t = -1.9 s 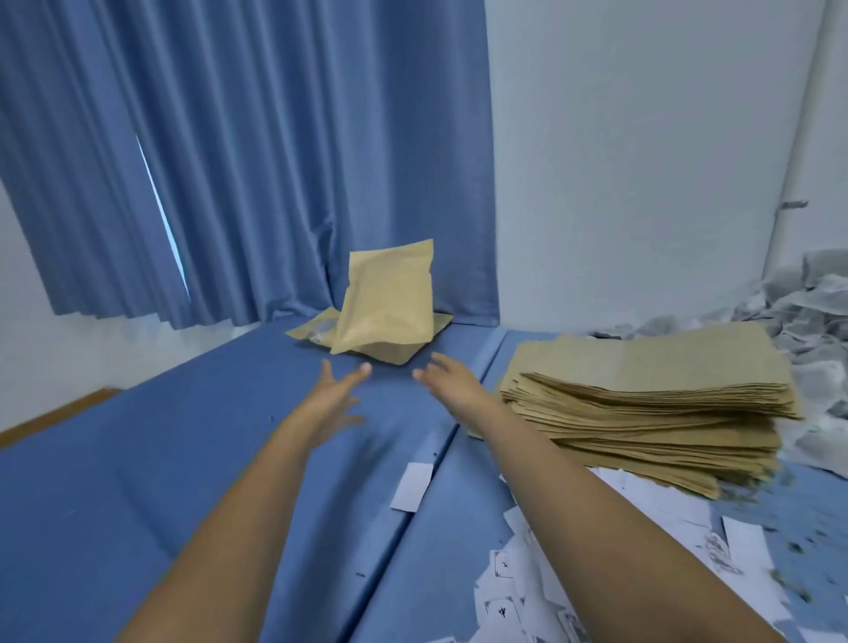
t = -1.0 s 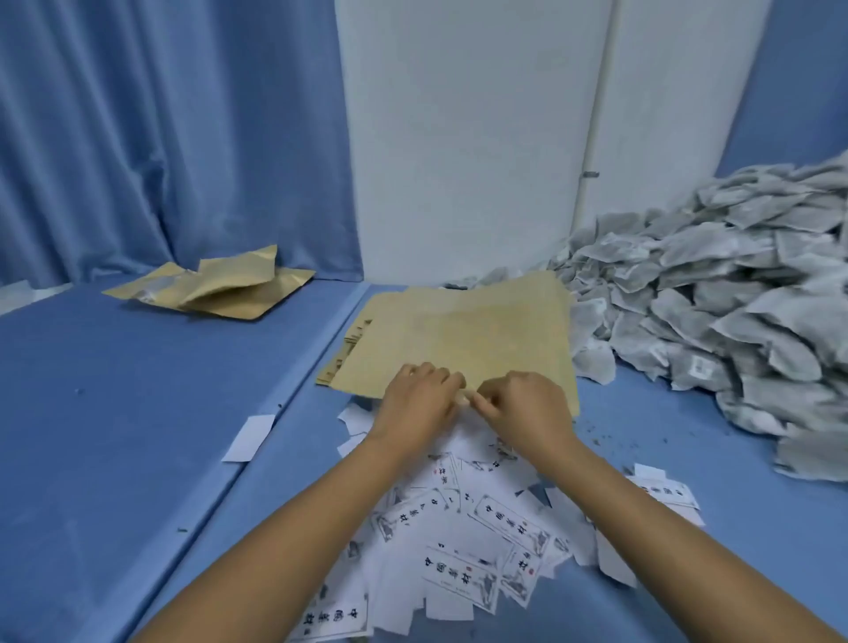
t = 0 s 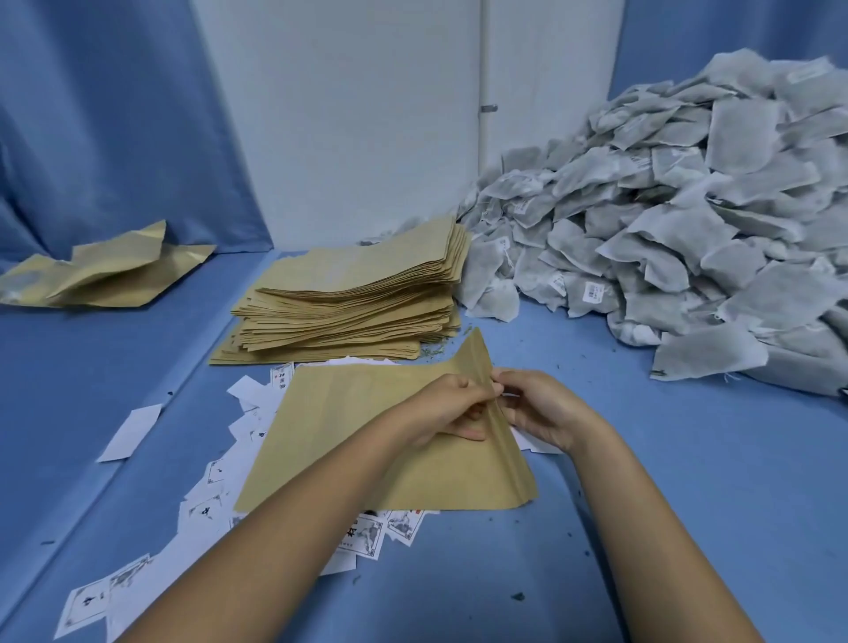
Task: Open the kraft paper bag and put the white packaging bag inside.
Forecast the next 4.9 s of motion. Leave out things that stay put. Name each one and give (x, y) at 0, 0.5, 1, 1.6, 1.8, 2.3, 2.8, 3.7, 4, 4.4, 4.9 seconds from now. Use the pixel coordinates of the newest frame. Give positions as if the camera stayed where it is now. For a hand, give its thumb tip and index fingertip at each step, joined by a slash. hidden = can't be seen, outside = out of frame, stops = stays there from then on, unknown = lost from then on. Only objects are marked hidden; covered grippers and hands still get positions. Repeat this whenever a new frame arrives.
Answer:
kraft paper bag with window: (384, 435) (380, 436) (389, 426) (403, 383) (411, 389) (504, 331) (534, 314) (381, 358) (317, 428) (301, 441) (286, 435)
bunch of white sachets: hidden hidden hidden hidden hidden hidden (647, 238) (550, 296) (542, 303) (549, 300) (450, 353)
left hand: (503, 385)/(486, 399) (485, 391)/(478, 387) (480, 362)/(489, 371) (504, 346)/(513, 355) (510, 330)/(510, 339) (589, 262)/(587, 271) (608, 250)/(614, 254) (453, 291)/(455, 304) (411, 339)/(410, 349) (407, 349)/(407, 360) (378, 345)/(380, 354)
right hand: (488, 377)/(483, 384) (494, 407)/(473, 398) (498, 394)/(485, 379) unknown

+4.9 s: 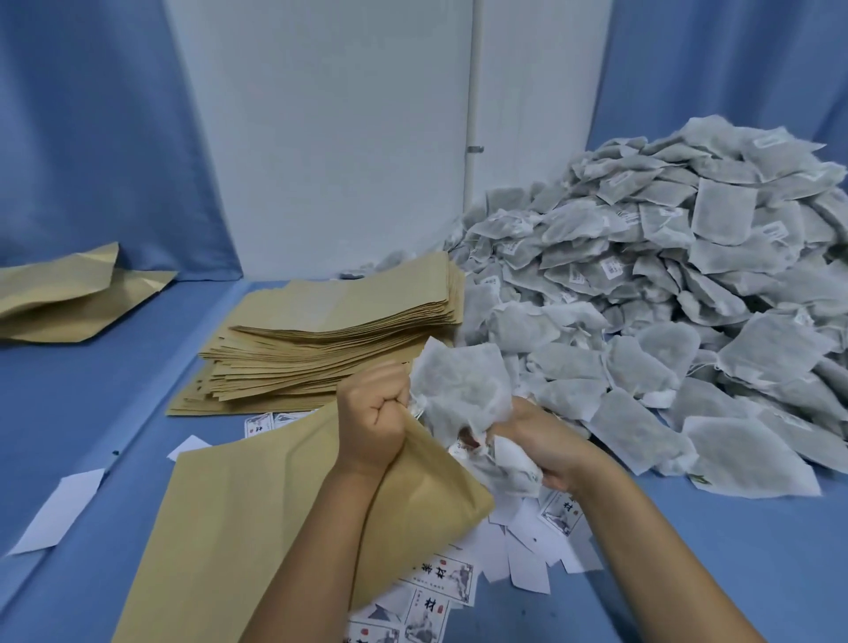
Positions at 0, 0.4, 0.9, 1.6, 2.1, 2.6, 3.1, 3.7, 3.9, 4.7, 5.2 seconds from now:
kraft paper bag with window: (289, 530) (283, 529) (281, 517) (258, 520) (304, 510) (285, 517) (289, 515) (289, 514) (289, 510) (215, 429) (239, 452)
bunch of white sachets: (470, 411) (451, 418) (422, 398) (325, 463) (224, 530) (206, 523) (208, 523) (208, 521) (206, 520) hidden hidden
bunch of white sachets: hidden hidden hidden hidden (548, 422) (553, 403) (534, 402) (472, 396) (444, 411) hidden hidden
left hand: (388, 401)/(393, 415) (385, 386)/(388, 411) (369, 386)/(373, 407) (381, 392)/(380, 411) (423, 406)/(423, 420) (398, 398)/(407, 419) (399, 401)/(405, 420) (396, 386)/(401, 412) (383, 379)/(386, 404) (272, 330)/(272, 334) (277, 341)/(275, 350)
right hand: (469, 434)/(451, 435) (456, 460)/(426, 401) (393, 428)/(400, 443) (395, 421)/(377, 438) (467, 430)/(429, 446) (527, 441)/(548, 390) (522, 423)/(526, 382) (474, 382)/(467, 357) (444, 409)/(435, 389) (387, 358)/(371, 354) (380, 466)/(385, 478)

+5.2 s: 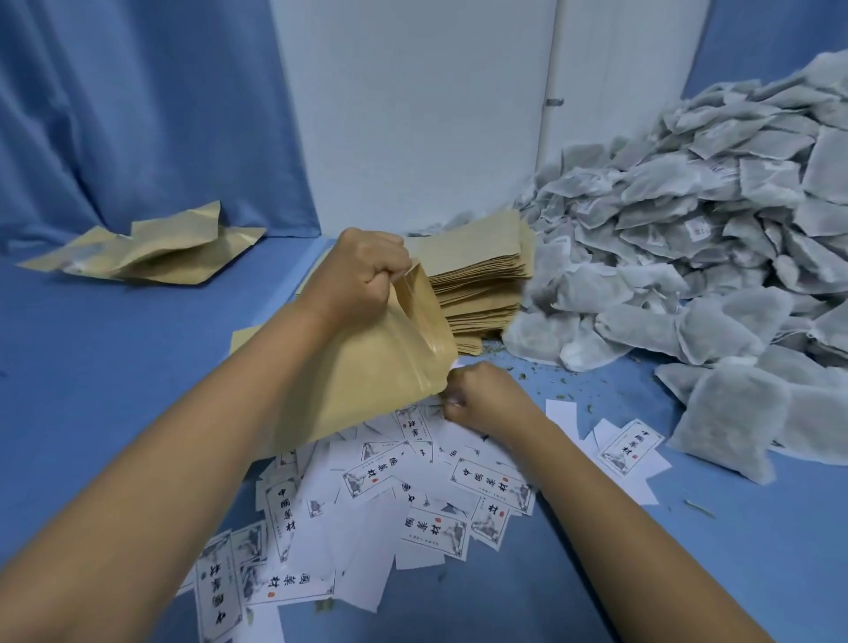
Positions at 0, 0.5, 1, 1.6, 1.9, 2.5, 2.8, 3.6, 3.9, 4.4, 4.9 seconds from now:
kraft paper bag with window: (344, 365) (354, 368) (374, 384) (341, 376) (367, 287) (420, 311) (415, 312) (409, 311) (408, 310) (407, 322) (414, 318)
left hand: (374, 276)/(374, 282) (389, 286)/(392, 295) (446, 300)/(441, 312) (441, 302)/(442, 319) (385, 249)/(388, 194) (423, 379)/(416, 359) (415, 381)/(407, 359) (415, 380)/(407, 358) (416, 377)/(407, 357) (429, 391)/(420, 376) (430, 392)/(424, 396)
right hand: (450, 399)/(453, 409) (516, 316)/(518, 322) (491, 359)/(446, 374) (430, 236)/(429, 269) (454, 241)/(440, 232) (513, 325)/(519, 327) (512, 333)/(513, 336) (465, 355)/(469, 360) (453, 359)/(453, 361) (436, 372)/(440, 367) (435, 377)/(438, 378)

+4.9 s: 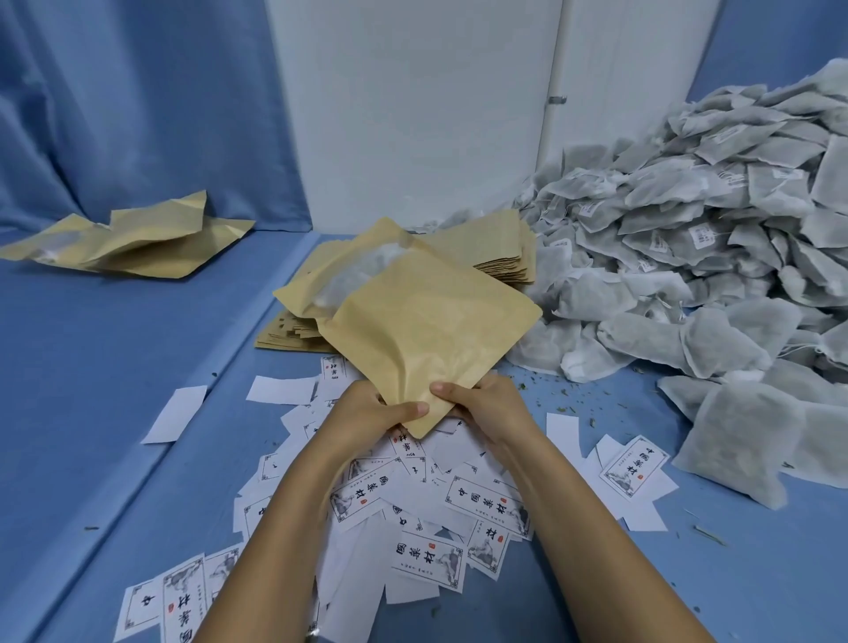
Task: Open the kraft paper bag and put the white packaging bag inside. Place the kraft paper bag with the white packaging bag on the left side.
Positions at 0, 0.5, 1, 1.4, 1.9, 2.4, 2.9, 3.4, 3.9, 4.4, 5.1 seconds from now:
kraft paper bag with window: (408, 322) (418, 322) (423, 323) (419, 298) (295, 287) (97, 199) (84, 242) stops
kraft paper bag with window: (464, 240) (464, 240) (464, 240) (464, 240) (464, 240) (464, 240) (464, 240) (366, 258) (424, 442) (433, 430) (434, 424)
left hand: (425, 404)/(417, 408) (428, 397)/(422, 398) (418, 404)/(411, 411) (348, 351)/(355, 335) (165, 342)/(187, 320) outside/(8, 295) (255, 319)/(244, 310) (383, 335)/(381, 272) (453, 486)/(471, 444) (530, 368)/(503, 382) (506, 388)/(504, 386)
right hand: (430, 387)/(433, 388) (468, 360)/(470, 360) (528, 340)/(533, 338) (509, 347)/(491, 336) (355, 327)/(338, 298) (157, 264)/(186, 268) (283, 319)/(281, 292) (439, 326)/(426, 325) (521, 373)/(513, 364) (529, 371)/(506, 369) (516, 400)/(507, 401)

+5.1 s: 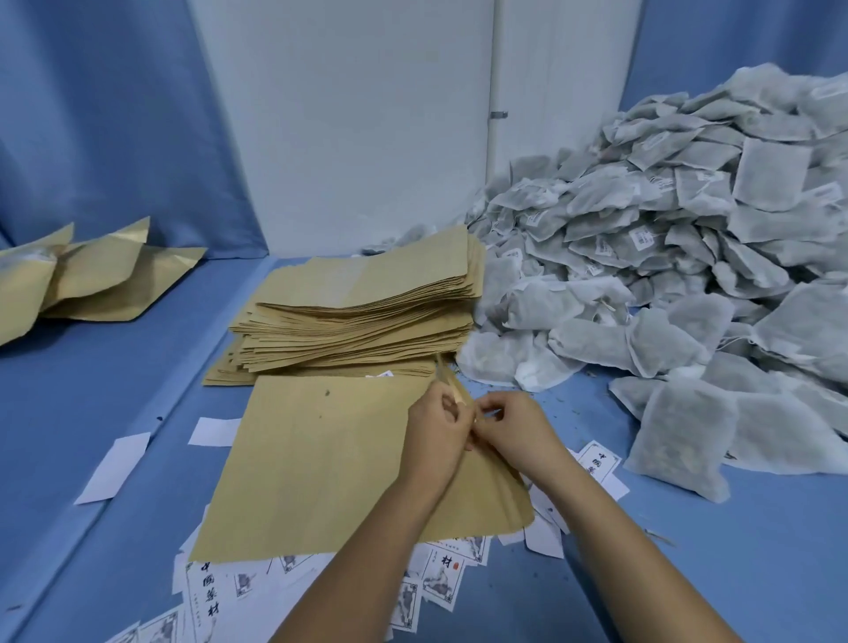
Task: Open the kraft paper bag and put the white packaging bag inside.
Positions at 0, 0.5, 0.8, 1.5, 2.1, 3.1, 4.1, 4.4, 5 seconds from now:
kraft paper bag with window: (358, 464) (350, 466) (339, 470) (338, 420) (379, 411) (350, 421) (353, 425) (350, 421) (351, 402)
bunch of white sachets: (493, 358) (493, 358) (493, 358) hidden hidden (504, 365) (453, 352) hidden hidden
left hand: (459, 405)/(456, 404) (459, 407)/(475, 407) (445, 399)/(456, 410) (467, 378)/(467, 393) (478, 302)/(448, 333) (458, 319)/(429, 352) (449, 301)/(431, 339) (454, 306)/(433, 341) (429, 290)/(408, 328)
right hand: (469, 418)/(461, 419) (474, 412)/(470, 407) (467, 415)/(460, 403) (466, 416)/(443, 427) (453, 354)/(440, 343) (534, 376)/(526, 348) (449, 381)/(430, 360) (458, 343)/(440, 338) (463, 368)/(485, 342)

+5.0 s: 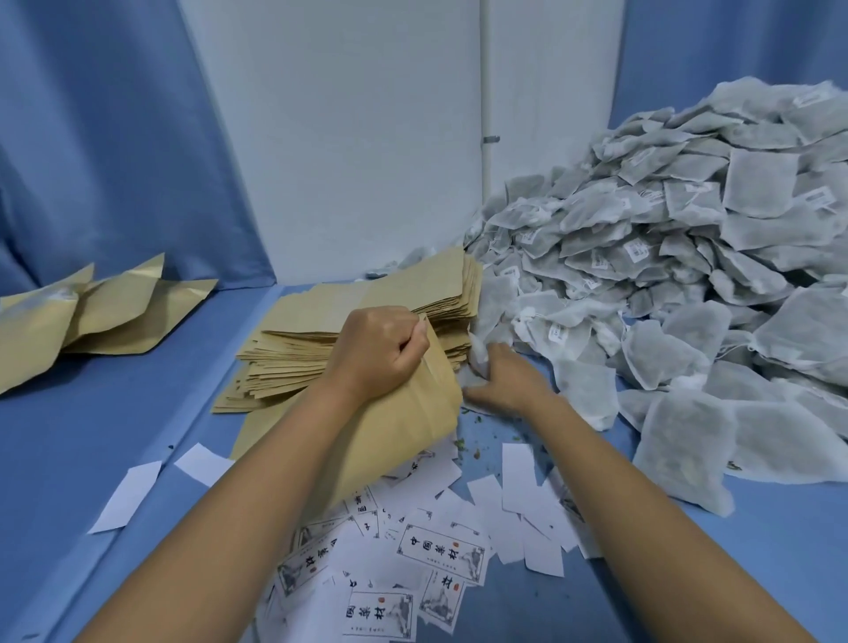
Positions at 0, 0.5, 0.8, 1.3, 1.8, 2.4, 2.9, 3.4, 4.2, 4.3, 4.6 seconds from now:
kraft paper bag with window: (351, 424) (353, 440) (368, 458) (372, 457) (371, 436) (325, 448) (336, 435) (336, 389) (339, 433) (329, 433) (315, 437)
bunch of white sachets: (480, 361) (529, 318) (477, 361) hidden hidden hidden hidden hidden hidden hidden hidden
white sachet: (587, 392) (587, 392) (587, 392) (587, 392) (566, 357) hidden hidden hidden hidden hidden hidden
left hand: (419, 313)/(402, 350) (442, 330)/(422, 365) (464, 327)/(446, 363) (479, 325)/(457, 363) (438, 304)/(414, 346) (428, 315)/(413, 355) (428, 317)/(398, 356) (352, 250)/(325, 304) (394, 300)/(370, 341) (392, 302)/(376, 343) (381, 309)/(352, 356)
right hand: (463, 387)/(484, 360) (533, 329)/(529, 338) (468, 398)/(455, 408) (442, 407)/(427, 406) (564, 366)/(564, 344) (401, 389)/(384, 383) (402, 395)/(383, 384) (395, 482)/(384, 450) (413, 338)/(411, 340) (401, 337)/(395, 355) (367, 399)/(357, 412)

